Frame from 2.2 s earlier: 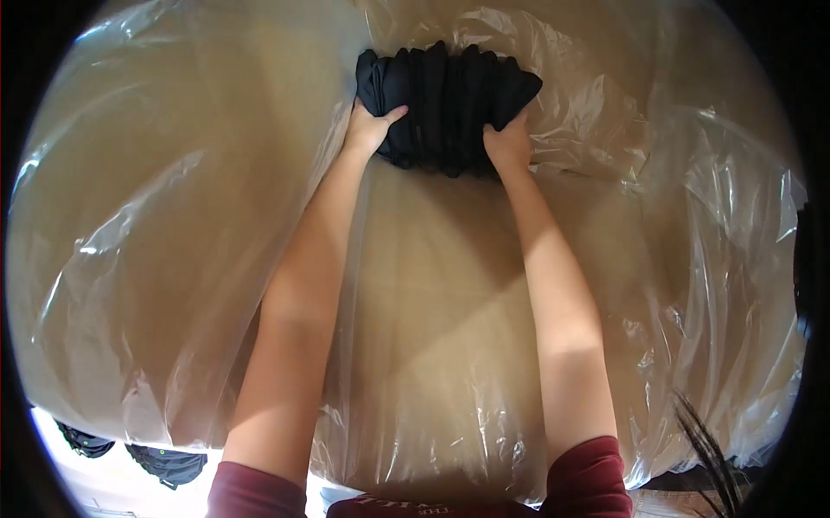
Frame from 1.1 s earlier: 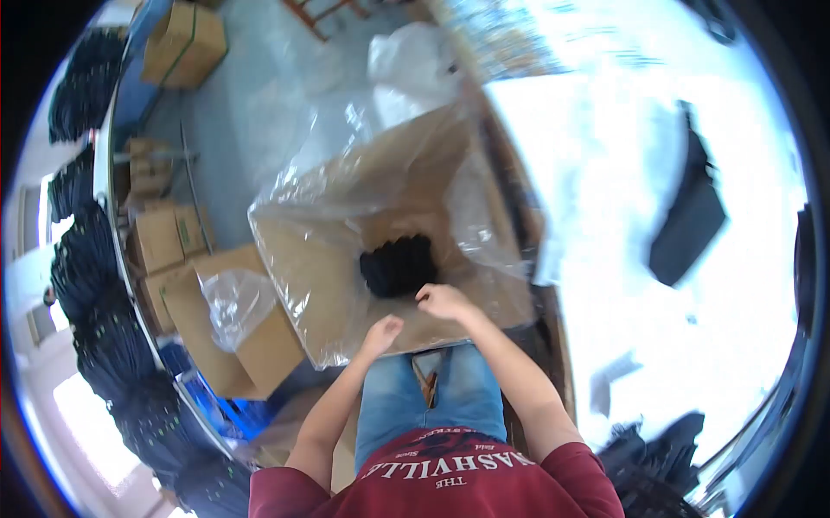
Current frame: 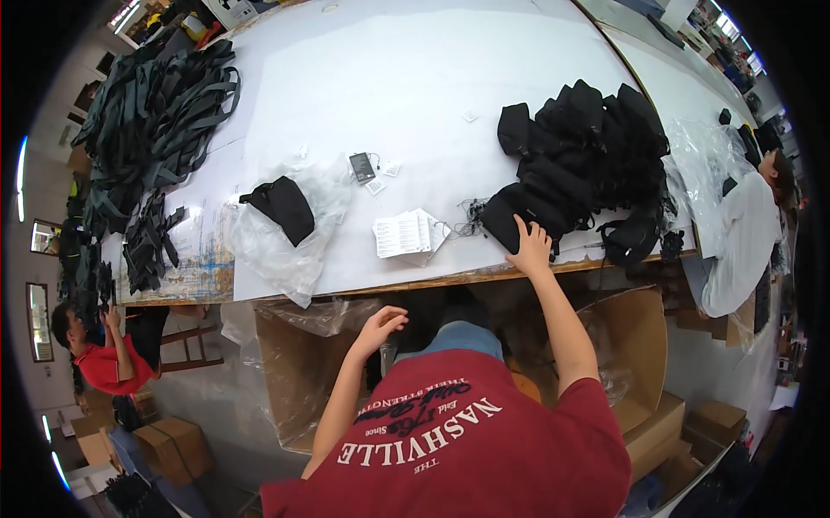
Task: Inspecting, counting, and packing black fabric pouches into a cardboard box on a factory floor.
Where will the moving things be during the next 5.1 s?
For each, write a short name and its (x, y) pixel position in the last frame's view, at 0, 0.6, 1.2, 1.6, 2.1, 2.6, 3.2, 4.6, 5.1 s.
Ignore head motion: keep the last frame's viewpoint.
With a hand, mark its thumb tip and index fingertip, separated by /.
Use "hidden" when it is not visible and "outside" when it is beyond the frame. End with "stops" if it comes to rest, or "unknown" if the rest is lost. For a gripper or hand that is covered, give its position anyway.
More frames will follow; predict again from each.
bundle of black pouches: hidden hidden hidden hidden (433, 182) (435, 170) (443, 167) (443, 166) (449, 168)
black fabric pouch: (506, 223) (532, 194) (433, 189) (416, 186) (425, 170) hidden hidden hidden hidden
black fabric pouch: hidden hidden (519, 211) (521, 218) (438, 185) hidden hidden hidden hidden
black fabric pouch: (514, 129) (514, 129) (514, 129) (514, 129) (514, 129) (514, 129) (496, 145) hidden hidden
black fabric pouch: hidden hidden hidden hidden hidden hidden hidden (530, 131) (467, 167)
left hand: (398, 314)/(402, 312) (506, 221)/(509, 193) (419, 176)/(441, 194) (414, 175)/(418, 185) (425, 165)/(415, 163) (441, 165)/(420, 148) (449, 160)/(429, 144) (459, 167)/(448, 142) (469, 167)/(464, 144)
right hand: (511, 255)/(517, 214) (550, 204)/(515, 206) (533, 230)/(542, 202) (534, 219)/(541, 213) (446, 185)/(451, 182) (489, 148)/(499, 133) (502, 154)/(516, 149) (542, 139)/(544, 129) (470, 177)/(474, 163)

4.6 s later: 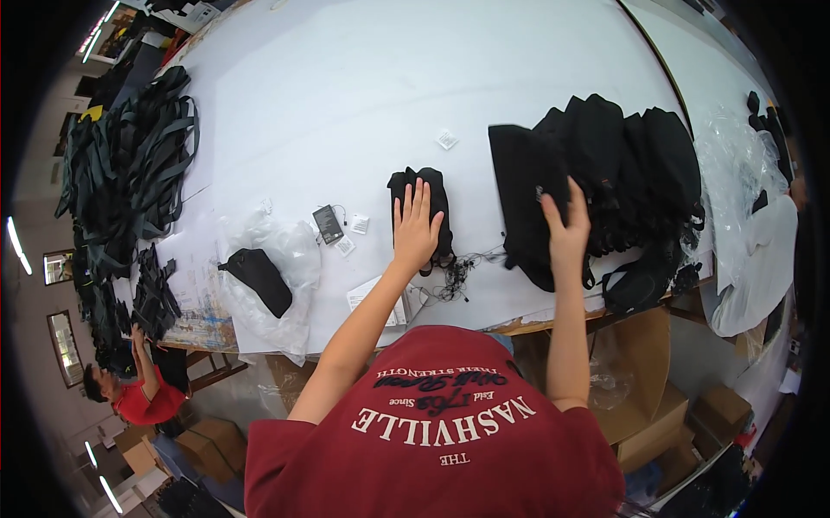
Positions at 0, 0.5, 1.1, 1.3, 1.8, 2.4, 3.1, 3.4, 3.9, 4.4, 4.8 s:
bundle of black pouches: (420, 215) (430, 211) hidden hidden hidden (439, 213) (430, 216) (405, 212) (407, 208) (403, 209) (410, 210)
black fabric pouch: (525, 181) (453, 202) hidden hidden hidden hidden hidden hidden hidden hidden hidden
black fabric pouch: hidden hidden (508, 156) (473, 167) (486, 197) (476, 205) hidden hidden hidden hidden hidden
black fabric pouch: hidden hidden hidden hidden hidden (532, 215) (532, 215) (532, 215) (526, 216) (489, 184) (454, 199)
left hand: (440, 213)/(425, 183) (451, 215)/(444, 186) unknown
right hand: (539, 196)/(545, 176) (457, 215)/(462, 196) (525, 177)/(522, 159) (493, 187)/(495, 172) (504, 207)/(493, 202) (485, 215)/(484, 204) (460, 213)/(463, 202) (434, 210)/(444, 196) (536, 223)/(541, 200) (509, 197)/(512, 193) (483, 190)/(489, 171)

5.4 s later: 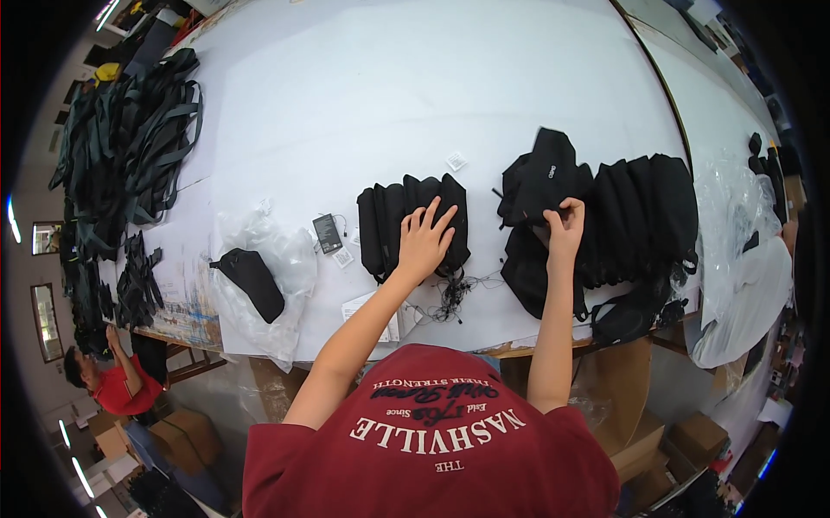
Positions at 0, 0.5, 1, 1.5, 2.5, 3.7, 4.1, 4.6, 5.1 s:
bundle of black pouches: (412, 227) (421, 228) (425, 225) (419, 226) (406, 221) (415, 219) (411, 225) (418, 224) (433, 222)
black fabric pouch: (545, 177) (475, 218) hidden hidden hidden hidden hidden hidden hidden
black fabric pouch: hidden (545, 182) (546, 181) (491, 218) (470, 212) hidden hidden hidden hidden
black fabric pouch: hidden hidden hidden (542, 174) (533, 179) (482, 212) hidden hidden hidden
black fabric pouch: hidden hidden hidden hidden hidden (529, 170) (521, 165) (517, 181) (508, 206)
left hand: (453, 231)/(456, 208) (469, 227)/(470, 200) (481, 229)/(483, 201) (475, 229)/(477, 203) (470, 234)/(475, 209) (482, 233)/(492, 208) (347, 231)/(327, 214) (348, 244)/(330, 242) (369, 226)/(356, 225)
right hand: (544, 211)/(560, 206) (475, 254)/(490, 218) (524, 192)/(556, 183) (504, 220)/(505, 206) (521, 186)/(538, 173) (511, 201)/(520, 194) (511, 174)/(540, 181) (517, 196)/(526, 187) (515, 200)/(502, 206)

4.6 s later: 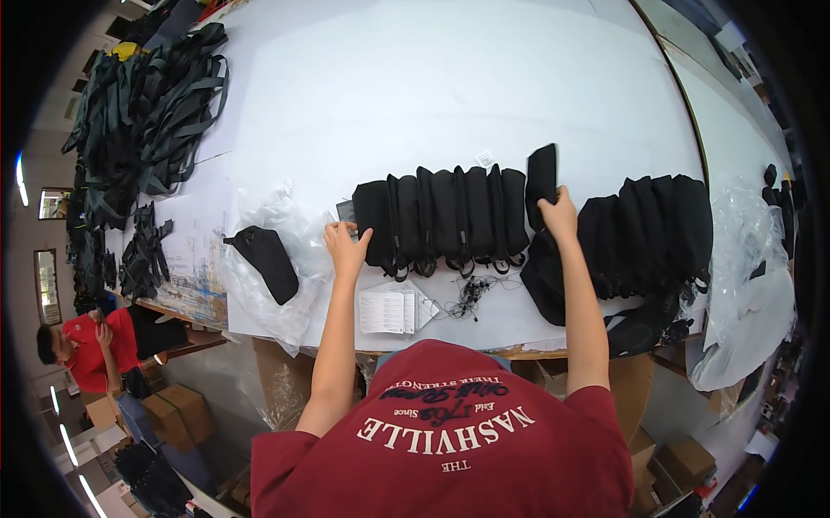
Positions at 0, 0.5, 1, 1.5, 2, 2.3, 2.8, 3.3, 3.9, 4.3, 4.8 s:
bundle of black pouches: (441, 219) (457, 218) (462, 218) (485, 202) (423, 356) (365, 423) (285, 399) (375, 337) (387, 337) (365, 349) (365, 349)
black fabric pouch: (542, 185) (531, 209) hidden hidden hidden hidden hidden hidden hidden hidden hidden
left hand: (368, 232)/(351, 228) (392, 216)/(378, 214) (427, 212)/(398, 200) (451, 207)/(417, 184) (367, 386)/(335, 374) (320, 420)/(283, 426) (302, 420)/(292, 420) (373, 355)/(371, 356) (390, 346)/(386, 358) (392, 367)/(387, 368) (349, 403)/(350, 400)
right hand: (541, 201)/(550, 192) (540, 204)/(525, 209) (512, 212)/(516, 213) (528, 211)/(520, 211) (494, 269)/(511, 223) (380, 306)/(364, 276) (296, 388)/(292, 368) (396, 318)/(391, 301) (398, 312)/(391, 298) (395, 330)/(391, 322) (324, 384)/(320, 379)

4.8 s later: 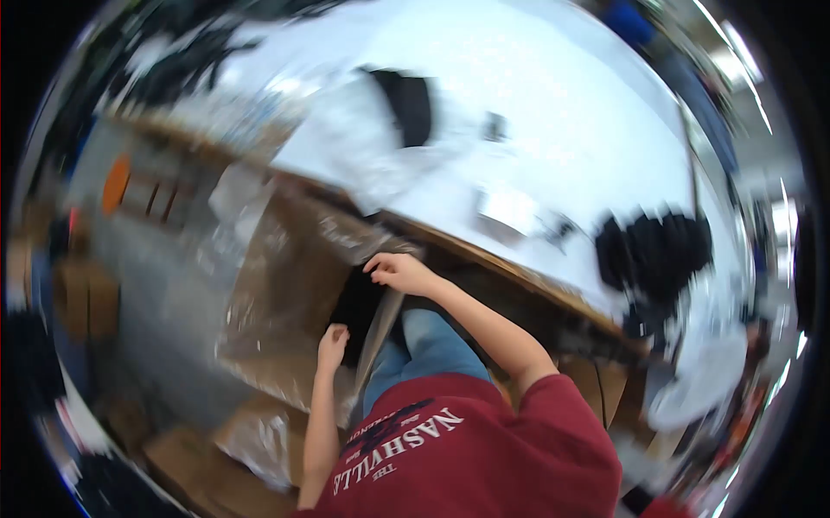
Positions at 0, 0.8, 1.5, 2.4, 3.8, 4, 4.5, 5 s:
black fabric pouch: hidden (624, 254) (563, 189) (541, 167) hidden hidden hidden hidden
black fabric pouch: hidden hidden (621, 240) (549, 176) hidden hidden hidden hidden
black fabric pouch: hidden hidden (608, 260) (608, 254) (567, 179) hidden hidden hidden
black fabric pouch: hidden hidden hidden hidden (701, 251) (701, 251) (685, 234) (554, 194)
left hand: (346, 333)/(346, 330) (558, 284)/(554, 280) (567, 193)/(549, 167) (555, 173)/(541, 156) (561, 175)/(546, 150) (563, 175)/(545, 150) (564, 176)/(549, 151) (582, 191)/(554, 152)
right hand: (375, 275)/(368, 269) (631, 275)/(635, 271) (623, 256)/(628, 249) (590, 281)/(606, 256) (672, 251)/(682, 244) (694, 262)/(716, 251) (689, 252)/(677, 247) (568, 208)/(561, 202)

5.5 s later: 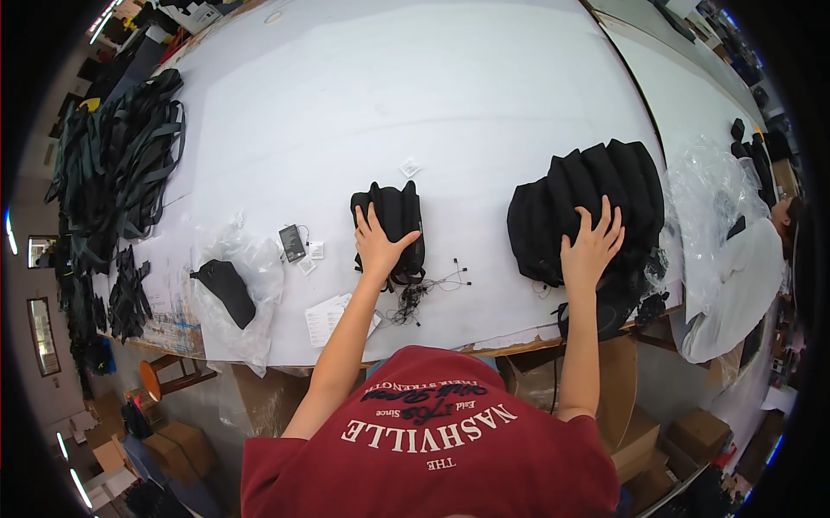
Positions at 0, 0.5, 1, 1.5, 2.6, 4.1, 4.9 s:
bundle of black pouches: (388, 231) (388, 231) (393, 230) (393, 230) (396, 232) (403, 230) (407, 229)
black fabric pouch: (584, 197) (470, 189) (423, 222) hidden hidden hidden hidden
black fabric pouch: hidden hidden (528, 198) (522, 197) (437, 224) hidden hidden
black fabric pouch: hidden hidden hidden hidden hidden (537, 210) (470, 214)
left hand: (417, 234)/(368, 204) (415, 232)/(367, 204) (421, 235)/(365, 202) (419, 236)/(365, 203) (442, 231)/(447, 207) (453, 225)/(456, 200) (468, 230)/(471, 212)
right hand: (572, 234)/(582, 210) (470, 235)/(483, 227) (477, 231)/(483, 206) (509, 224)/(507, 220) (476, 241)/(478, 211) (544, 230)/(552, 225) (476, 226)/(485, 209)

